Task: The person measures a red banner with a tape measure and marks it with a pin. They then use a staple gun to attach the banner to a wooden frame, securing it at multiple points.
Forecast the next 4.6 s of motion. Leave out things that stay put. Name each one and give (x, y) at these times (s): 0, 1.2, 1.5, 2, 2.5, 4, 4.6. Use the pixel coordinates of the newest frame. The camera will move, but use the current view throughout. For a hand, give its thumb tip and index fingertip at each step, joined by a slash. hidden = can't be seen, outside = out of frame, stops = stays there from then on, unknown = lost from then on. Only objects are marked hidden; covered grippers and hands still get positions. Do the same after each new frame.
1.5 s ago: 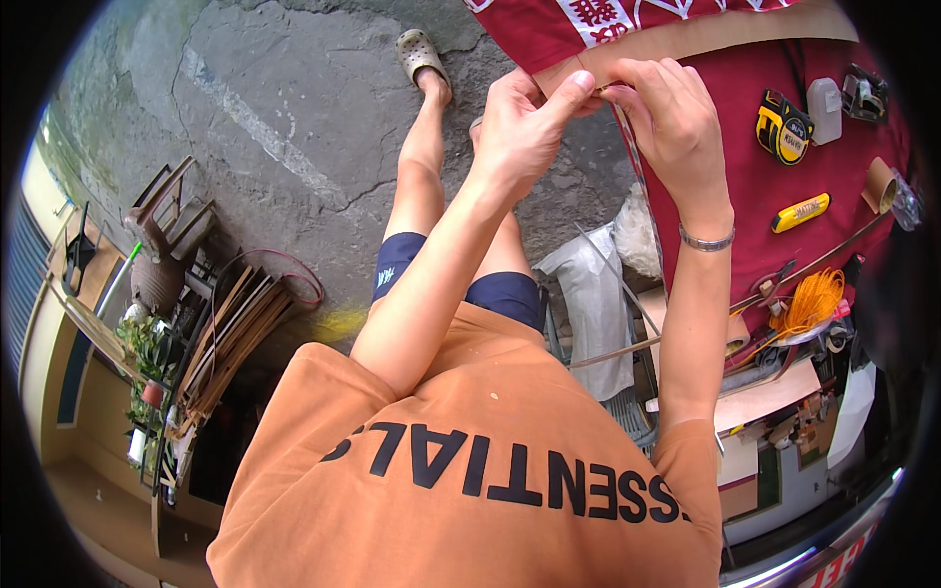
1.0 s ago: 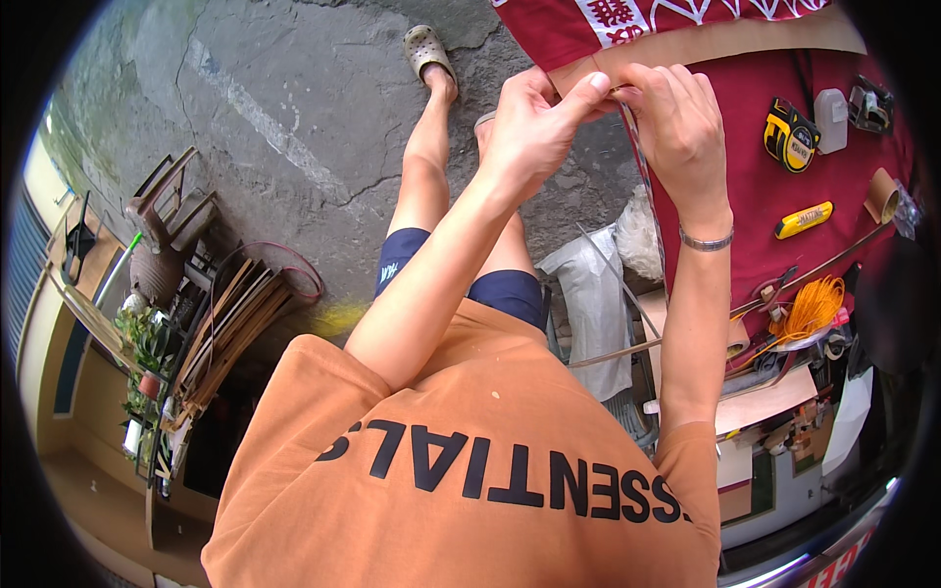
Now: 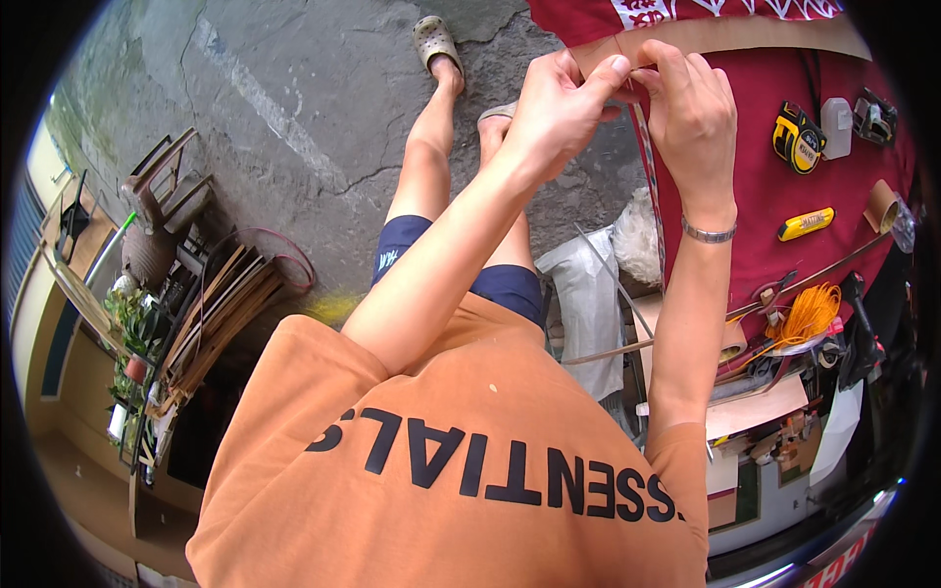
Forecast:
red printed banner with wooden edge strips: (669, 18) outside outside outside outside hidden hidden
thin metal wire: (632, 73) hidden hidden hidden (687, 131) hidden hidden
right hand: (645, 67)/(648, 55) (653, 85)/(649, 60) (660, 87)/(652, 61) (651, 84)/(647, 59) (687, 176)/(655, 190) unknown

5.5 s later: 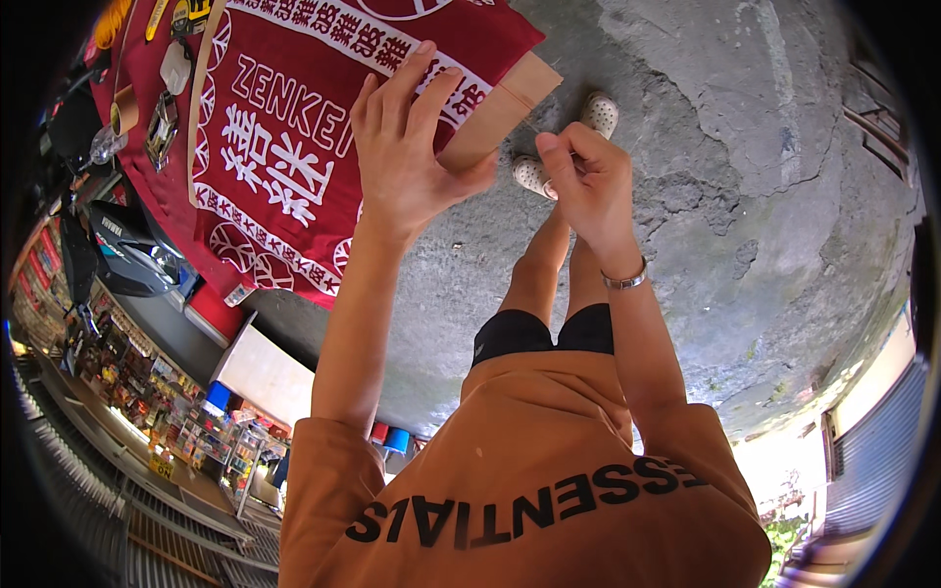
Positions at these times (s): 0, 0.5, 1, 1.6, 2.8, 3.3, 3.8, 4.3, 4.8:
thin metal wire: (528, 128) (528, 136) (521, 103) (532, 102) (539, 101) (538, 93) (539, 99) (545, 94) (547, 93)
left hand: (485, 147)/(460, 70) (482, 147)/(466, 70) (477, 145)/(466, 81) (484, 146)/(476, 81) (474, 144)/(515, 116) (477, 153)/(504, 107) (474, 148)/(510, 108) (476, 154)/(490, 110) (487, 162)/(491, 101)
right hand: (536, 144)/(554, 167) (537, 150)/(561, 179) (524, 105)/(545, 112) (547, 106)/(584, 110) (551, 101)/(587, 112) (541, 91)/(577, 94) (560, 91)/(597, 91) (564, 56)/(588, 103) (590, 44)/(594, 82)

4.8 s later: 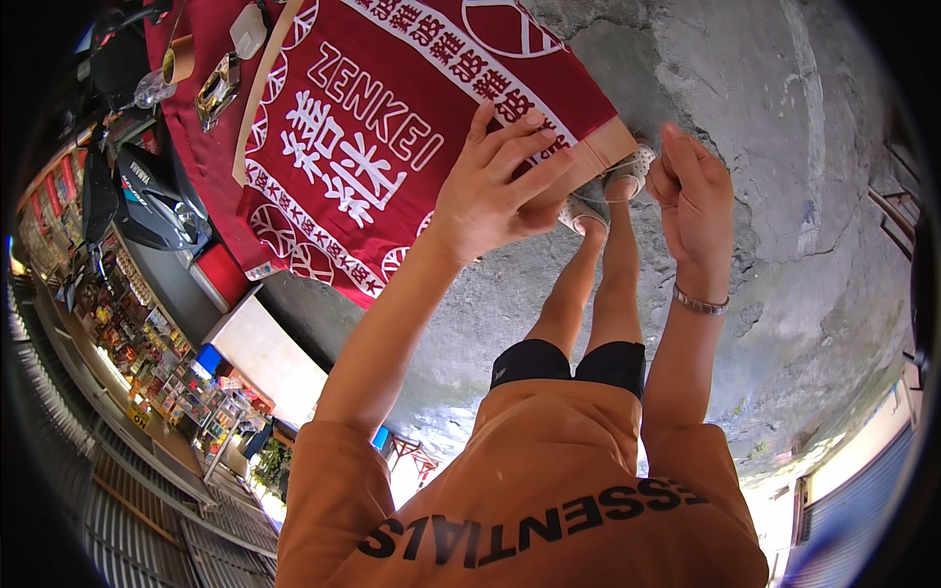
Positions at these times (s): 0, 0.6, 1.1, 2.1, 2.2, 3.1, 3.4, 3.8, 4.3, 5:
thin metal wire: (625, 162) (626, 163) (625, 162) (581, 194) (581, 192) (584, 181) (585, 178) hidden hidden hidden
left hand: (552, 207)/(576, 157) (550, 202)/(583, 156) (549, 201)/(581, 157) (551, 200)/(583, 152) (551, 197)/(582, 150) (549, 189)/(575, 140) (570, 193)/(575, 126) (617, 175)/(608, 89) (588, 170)/(624, 125) (585, 169)/(626, 127)
right hand: (673, 127)/(668, 162) (678, 128)/(673, 169) (678, 116)/(685, 162) (552, 220)/(551, 239) (555, 214)/(548, 230) (541, 211)/(550, 214) (556, 192)/(550, 194) (557, 160)/(549, 136) (578, 148)/(568, 124) (584, 148)/(577, 130)

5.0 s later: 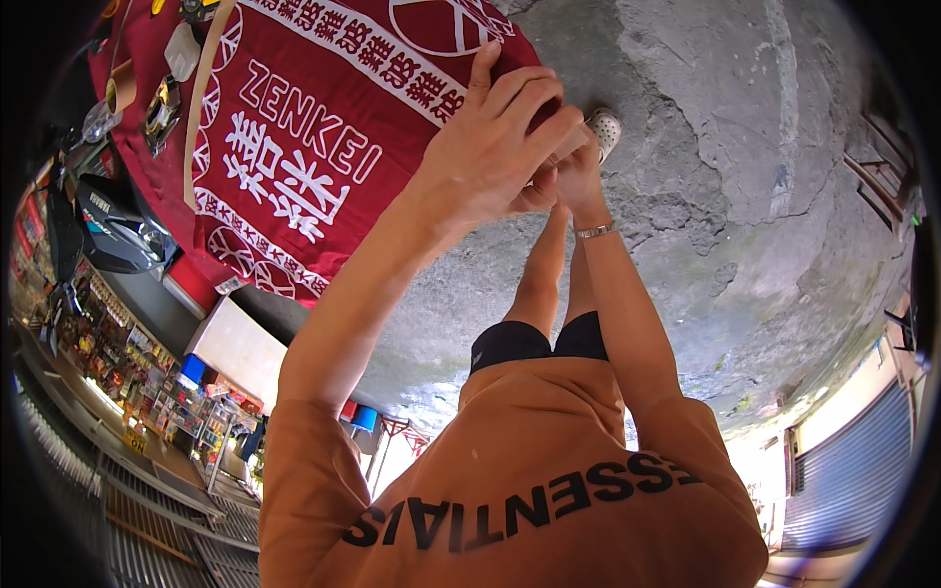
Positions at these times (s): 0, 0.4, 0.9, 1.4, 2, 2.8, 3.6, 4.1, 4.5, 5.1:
red printed banner with wooden edge strips: (304, 147) (306, 150) (306, 152) (305, 156) (325, 147) (403, 104) (384, 94) (347, 88) (301, 131) (316, 175)
small dark pliers: hidden hidden hidden hidden hidden hidden hidden outside (309, 42) (503, 194)
left hand: (537, 165)/(580, 120) (534, 160)/(575, 115) (533, 170)/(575, 111) (527, 168)/(541, 90) (557, 182)/(561, 169) (596, 127)/(586, 124) (573, 144)/(558, 123) (578, 128)/(562, 116) (540, 96)/(548, 87) (519, 95)/(519, 84)
right hand: (539, 136)/(530, 118) (549, 133)/(541, 137) (592, 141)/(586, 140) (591, 144)/(583, 145) (578, 131)/(573, 138) outside unknown

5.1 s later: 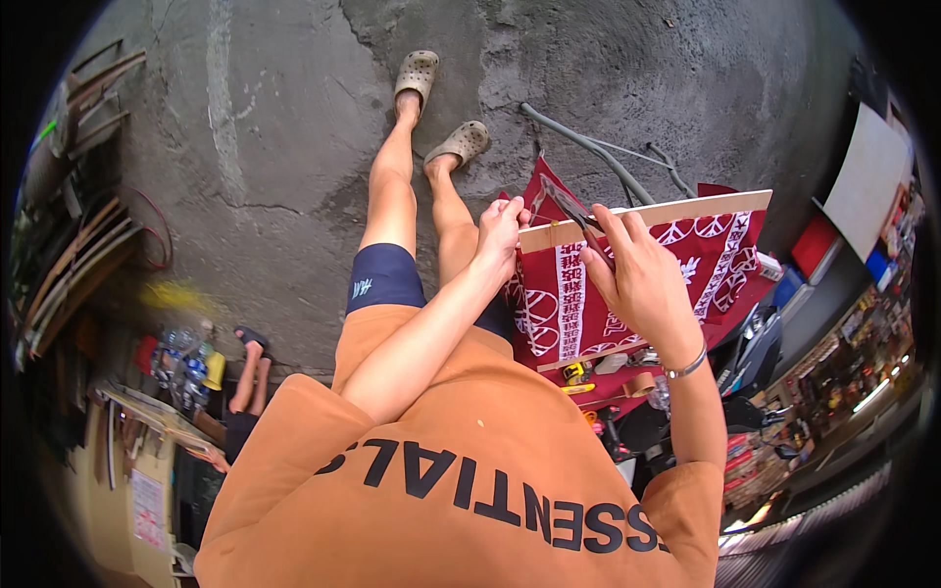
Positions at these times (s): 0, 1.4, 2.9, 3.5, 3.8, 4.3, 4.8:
red printed banner with wooden edge strips: (640, 287) (633, 284) (642, 271) (644, 271) (660, 331) (702, 416) (720, 547)
small dark pliers: (576, 218) hidden (605, 370) (591, 367) stops
left hand: (519, 196)/(514, 207) (518, 194)/(522, 203) (515, 249)/(498, 189) (530, 218)/(544, 206) (629, 254)/(639, 241) (862, 490)/(871, 440) unknown
right hand: (589, 252)/(602, 211) (594, 207)/(595, 161) (608, 382)/(620, 391) (533, 359)/(530, 354) (536, 366)/(535, 359) (508, 435)/(507, 417) (651, 516)/(669, 510)

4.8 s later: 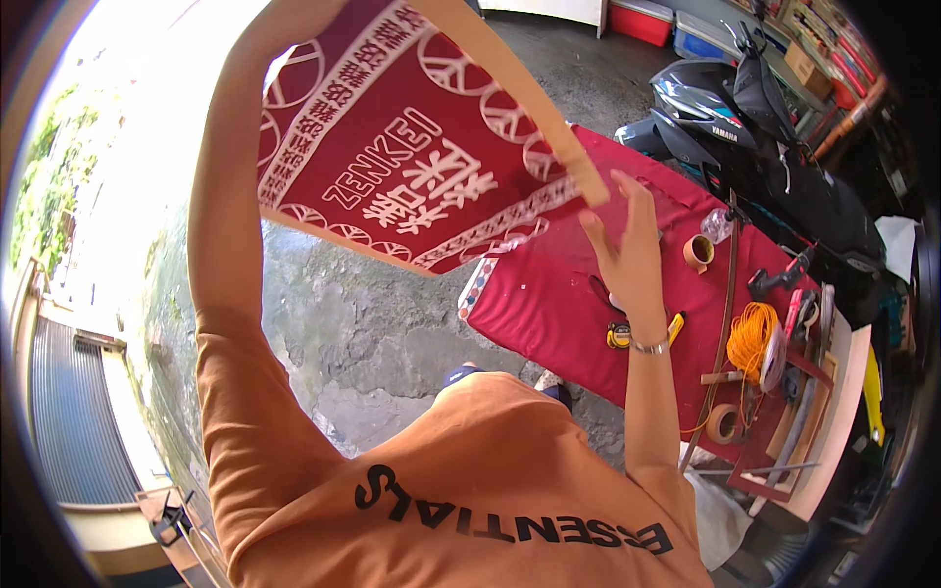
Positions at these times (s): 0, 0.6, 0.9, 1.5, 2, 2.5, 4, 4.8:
red printed banner with wooden edge strips: (412, 169) (493, 232) (516, 228) (513, 211) (530, 206) (515, 212) (507, 223) (502, 224)
left hand: outside (642, 135)/(593, 123) (609, 136)/(600, 128) outside/(458, 15) outside/(450, 12) (494, 14)/(488, 38) (505, 114)/(498, 154) (514, 136)/(495, 147)
right hand: (585, 212)/(619, 177) (606, 242)/(595, 242) (628, 264)/(636, 261) (636, 242)/(643, 247) (694, 233)/(700, 241) (669, 258)/(670, 253) (623, 216)/(611, 224) (527, 137)/(538, 138)

